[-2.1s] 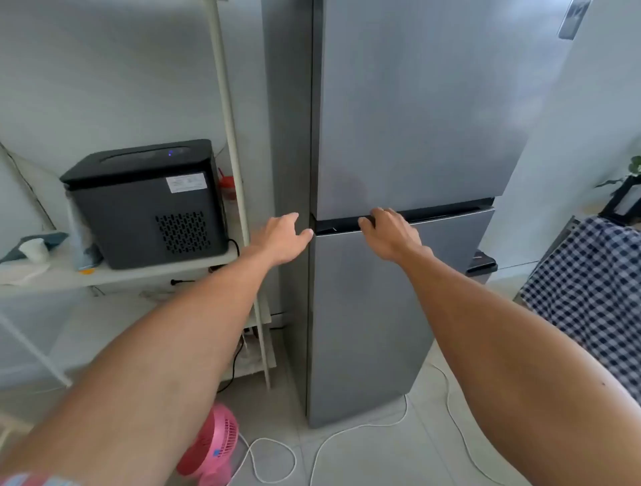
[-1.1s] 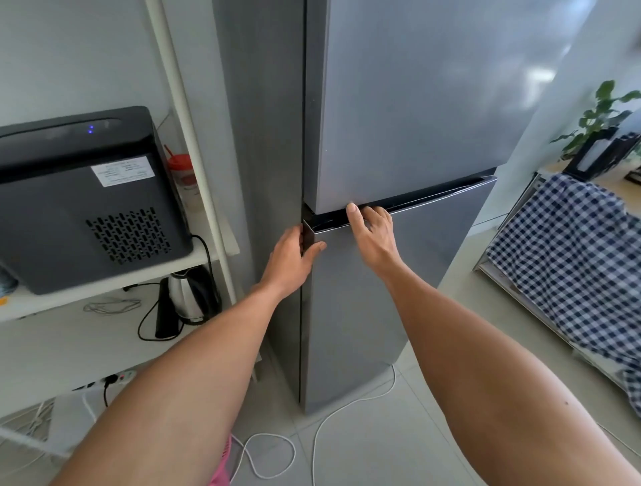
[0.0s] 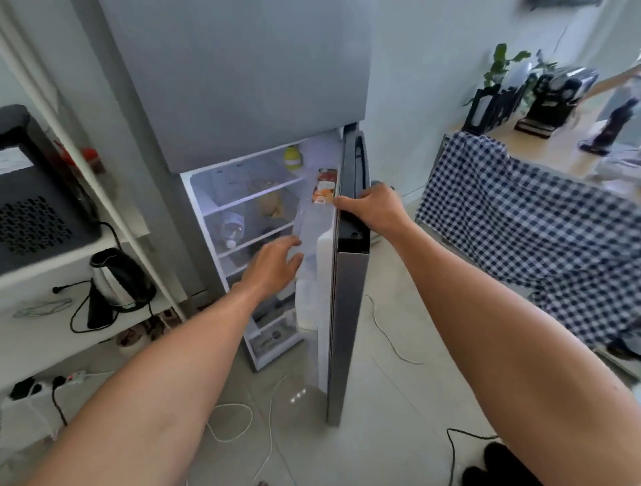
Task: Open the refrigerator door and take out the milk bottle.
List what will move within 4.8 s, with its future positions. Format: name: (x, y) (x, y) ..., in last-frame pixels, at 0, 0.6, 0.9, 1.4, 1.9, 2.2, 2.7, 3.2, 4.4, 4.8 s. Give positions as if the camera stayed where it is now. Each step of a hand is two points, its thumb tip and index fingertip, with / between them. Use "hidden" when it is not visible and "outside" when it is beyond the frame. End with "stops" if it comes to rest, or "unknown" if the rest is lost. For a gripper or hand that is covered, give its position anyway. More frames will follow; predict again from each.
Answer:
grey lower refrigerator door: (339, 269) (381, 254) (380, 245) (376, 241) (376, 242) (374, 248) (348, 267) (278, 271) (274, 243) (275, 241)
white plastic milk bottle: (309, 296) (309, 296) (309, 296) (392, 296) (371, 293) (348, 288) (281, 300) (191, 281) (174, 254) (192, 249)
blue bottle cap: hidden (409, 260) (409, 260) (397, 262) (346, 270) (331, 255) (275, 253) (170, 231) (144, 200) (161, 191)
left hand: (301, 253)/(299, 242) (400, 262)/(401, 261) (399, 259)/(404, 250) (386, 276)/(398, 294) (339, 266)/(359, 285) (328, 250)/(341, 277) (264, 246)/(268, 285) (164, 225)/(177, 264) (132, 198)/(142, 240) (159, 203)/(154, 230)
right hand: (332, 199)/(360, 211) (469, 202)/(466, 210) (478, 199)/(478, 208) (463, 200)/(471, 210) (459, 201)/(469, 214) (453, 201)/(463, 211) (377, 216)/(380, 227) (243, 209)/(267, 223) (230, 216)/(209, 181) (225, 247)/(221, 270)

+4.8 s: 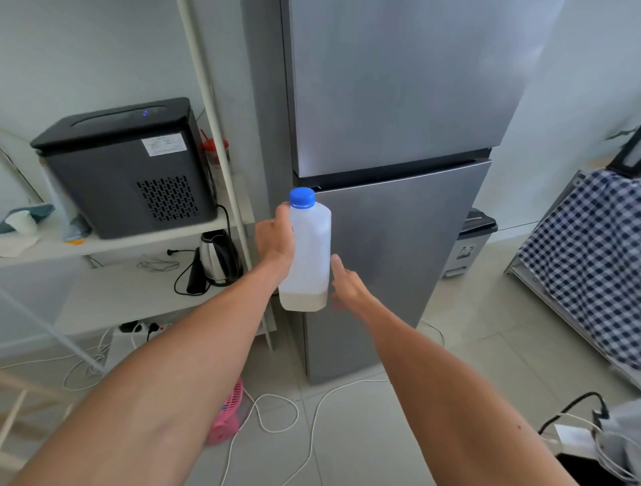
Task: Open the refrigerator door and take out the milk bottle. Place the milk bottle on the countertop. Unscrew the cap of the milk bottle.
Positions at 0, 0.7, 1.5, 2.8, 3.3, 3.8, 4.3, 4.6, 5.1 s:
white plastic milk bottle: (306, 253) (402, 271) outside hidden hidden hidden hidden hidden hidden
blue bottle cap: (302, 197) (425, 212) outside hidden hidden hidden hidden hidden hidden
left hand: (291, 205)/(283, 230) (402, 222)/(388, 240) outside unknown
right hand: (334, 257)/(322, 278) (435, 281)/(404, 294) outside unknown

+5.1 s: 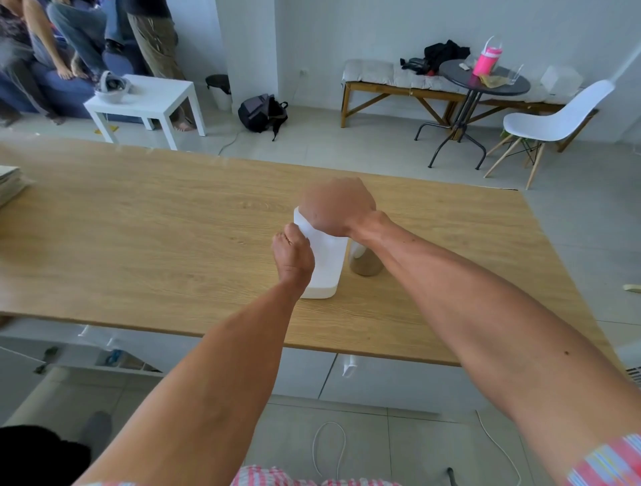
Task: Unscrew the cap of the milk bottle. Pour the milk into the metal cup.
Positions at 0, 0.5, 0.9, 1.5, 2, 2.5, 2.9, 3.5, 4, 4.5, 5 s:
white plastic milk bottle: (320, 253) (322, 255) (323, 255) (323, 254) (323, 253) (322, 249) (323, 250) (324, 251) (322, 251) (310, 263) (311, 263)
blue bottle cap: hidden (316, 203) (317, 207) (344, 186) (356, 278) (358, 293) stops
left hand: (295, 232)/(299, 245) (291, 235)/(298, 246) (292, 235)/(299, 247) (293, 231)/(301, 247) (296, 235)/(295, 246) (293, 235)/(294, 245) (296, 233)/(295, 247) (304, 215)/(294, 249) (318, 198)/(309, 221) (336, 210)/(322, 229) (340, 217)/(329, 232)
right hand: (310, 193)/(327, 208) (304, 198)/(325, 196) (316, 215)/(311, 198) (331, 191)/(341, 183) (348, 285)/(358, 276) (350, 297)/(366, 280) (404, 237)/(394, 235) (382, 264)/(371, 269) (378, 262)/(367, 265) (380, 259)/(369, 262) (380, 257)/(369, 261)

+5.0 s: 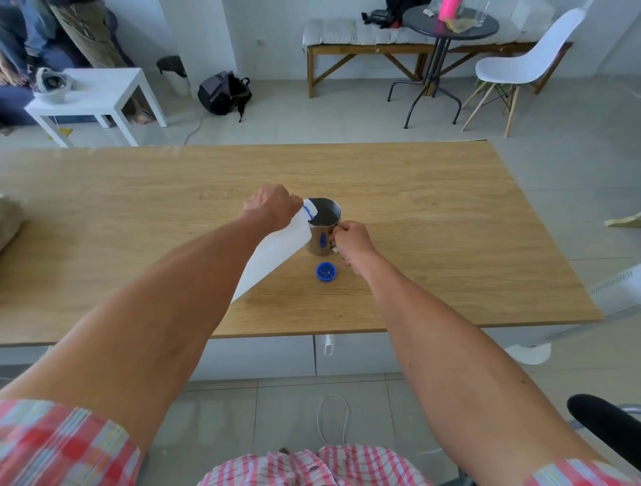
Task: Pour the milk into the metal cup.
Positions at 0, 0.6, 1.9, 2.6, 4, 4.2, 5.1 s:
white plastic milk bottle: (267, 248) (261, 242) (248, 229) stops
left hand: (291, 195)/(281, 213) (293, 194)/(282, 206) stops

